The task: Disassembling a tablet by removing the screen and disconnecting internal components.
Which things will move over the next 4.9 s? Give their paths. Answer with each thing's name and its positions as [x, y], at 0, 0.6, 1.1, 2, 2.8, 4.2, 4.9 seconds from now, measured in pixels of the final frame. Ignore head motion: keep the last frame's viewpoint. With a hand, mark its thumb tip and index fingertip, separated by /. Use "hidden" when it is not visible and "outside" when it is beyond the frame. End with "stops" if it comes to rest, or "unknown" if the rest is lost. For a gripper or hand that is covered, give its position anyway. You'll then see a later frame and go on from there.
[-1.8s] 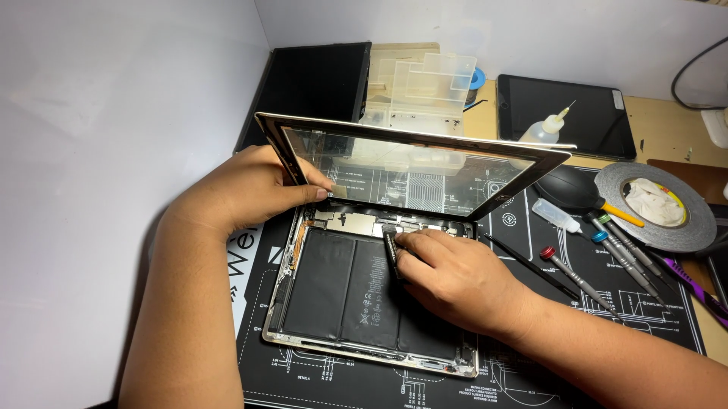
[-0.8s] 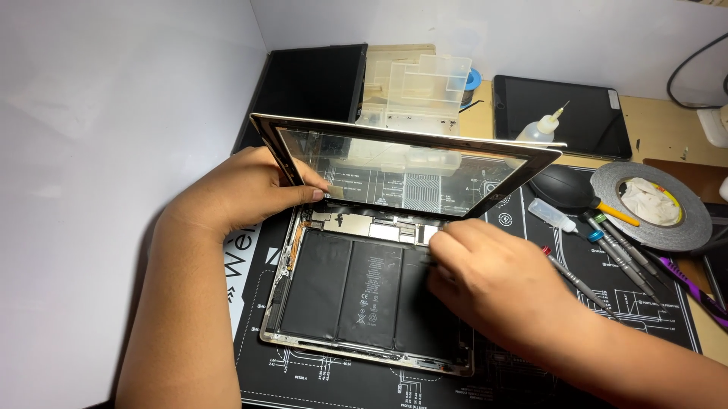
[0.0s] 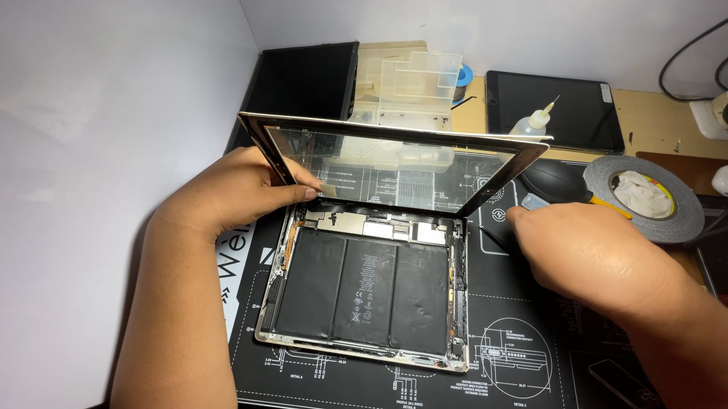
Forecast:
thin black spudger: [498, 244] hidden hidden [407, 218] [408, 217] hidden hidden
right hand: [564, 252]/[533, 245] [500, 252]/[497, 251] [447, 249]/[425, 232] [427, 227]/[419, 230] [429, 229]/[419, 233] [416, 227]/[410, 228] [421, 228]/[406, 224]

